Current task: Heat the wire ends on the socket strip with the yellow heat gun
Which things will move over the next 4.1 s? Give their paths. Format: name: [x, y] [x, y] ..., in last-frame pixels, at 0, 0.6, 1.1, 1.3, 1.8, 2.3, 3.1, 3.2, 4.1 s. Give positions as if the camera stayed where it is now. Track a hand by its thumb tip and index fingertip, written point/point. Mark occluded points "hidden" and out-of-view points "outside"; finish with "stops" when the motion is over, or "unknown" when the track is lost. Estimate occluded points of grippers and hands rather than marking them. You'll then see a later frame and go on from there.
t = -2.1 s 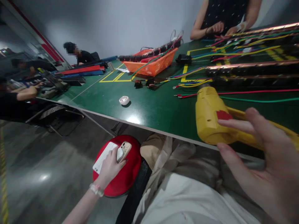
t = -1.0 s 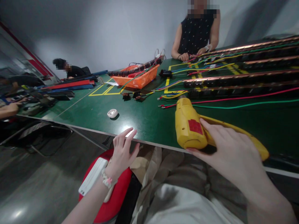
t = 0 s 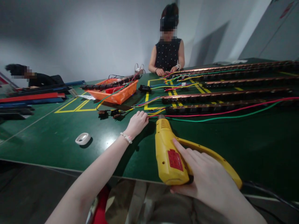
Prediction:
yellow heat gun: [171, 154] [170, 155] [170, 155] [169, 154] [167, 153] [160, 157] [158, 159] [161, 159] [173, 157]
bunch of colored socket strip wires: [174, 118] [171, 115] [172, 115] [171, 116] [171, 116] [167, 116] [167, 118] stops
left hand: [147, 118]/[146, 120] [146, 114]/[147, 115] [147, 120]/[151, 119] [148, 120]/[150, 119] [147, 120]/[147, 121] [146, 118]/[143, 122] [140, 118]/[137, 123] [144, 123]/[143, 123] [144, 116]/[138, 123]
right hand: [172, 188]/[174, 140] [171, 189]/[175, 141] [170, 192]/[174, 140] [172, 190]/[174, 140] [167, 187]/[170, 134] [158, 195]/[162, 141] [158, 200]/[158, 143] [161, 201]/[161, 143] [172, 193]/[176, 141]

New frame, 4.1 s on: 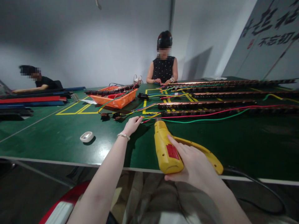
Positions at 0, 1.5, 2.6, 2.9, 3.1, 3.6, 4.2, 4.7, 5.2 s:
yellow heat gun: [167, 148] [178, 146] [162, 146] [147, 143] [141, 144] [139, 147] [168, 145] [184, 144] [182, 144]
bunch of colored socket strip wires: [164, 119] [162, 118] [158, 119] [160, 117] [158, 118] [157, 117] [156, 118] [161, 118] [161, 119]
left hand: [143, 118]/[138, 124] [139, 114]/[137, 121] stops
right hand: [167, 177]/[170, 135] [177, 174]/[182, 134] [154, 172]/[167, 137] [139, 167]/[152, 134] [133, 168]/[146, 134] [131, 176]/[143, 137] [167, 172]/[172, 135] [185, 170]/[190, 133] [181, 172]/[187, 133]

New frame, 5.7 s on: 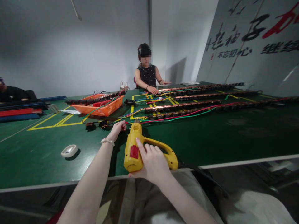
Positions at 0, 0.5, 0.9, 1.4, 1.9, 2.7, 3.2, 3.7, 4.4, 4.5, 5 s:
yellow heat gun: [134, 148] [129, 150] [142, 151] [165, 146] [166, 145] [129, 153] [128, 157] [145, 154] [172, 149] [174, 148] [162, 148]
right hand: [128, 175]/[138, 138] [122, 180]/[132, 140] [142, 178]/[144, 141] [169, 173]/[169, 136] [165, 170]/[170, 135] [121, 189]/[133, 141] [121, 194]/[131, 146] [144, 183]/[147, 143] [172, 174]/[175, 137] [174, 173]/[178, 137] [159, 176]/[168, 138]

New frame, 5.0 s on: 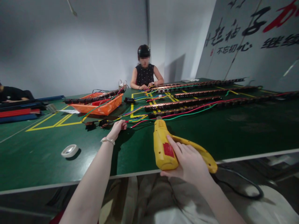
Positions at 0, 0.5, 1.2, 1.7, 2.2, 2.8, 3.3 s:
yellow heat gun: [164, 146] [139, 152] [151, 152] [171, 145] [156, 146] [125, 155] [134, 153]
right hand: [161, 174]/[169, 136] [133, 182]/[143, 141] [150, 186]/[153, 140] [171, 171]/[175, 134] [150, 174]/[161, 137] [116, 193]/[129, 143] [129, 186]/[137, 142]

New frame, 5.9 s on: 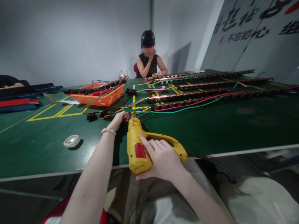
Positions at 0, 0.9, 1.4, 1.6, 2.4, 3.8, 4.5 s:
yellow heat gun: [138, 147] [181, 136] [185, 135] [173, 139] [141, 146] [182, 138] [151, 143]
left hand: [128, 112]/[124, 117] [128, 112]/[124, 117] [128, 114]/[125, 119] [128, 114]/[125, 119] [133, 113]/[131, 121] [131, 117]/[129, 122] [130, 115]/[128, 120]
right hand: [135, 178]/[141, 136] [183, 158]/[185, 125] [182, 157]/[190, 125] [172, 164]/[178, 128] [135, 179]/[144, 133] [185, 163]/[186, 124] [149, 172]/[152, 132]

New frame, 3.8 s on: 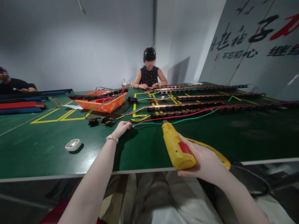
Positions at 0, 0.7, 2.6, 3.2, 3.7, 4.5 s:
yellow heat gun: [178, 147] [148, 150] [179, 144] [153, 148] [137, 149] [169, 148]
right hand: [180, 171]/[182, 133] [145, 179]/[150, 139] [180, 165]/[183, 134] [151, 173]/[158, 137] [131, 177]/[143, 139] [167, 172]/[172, 136]

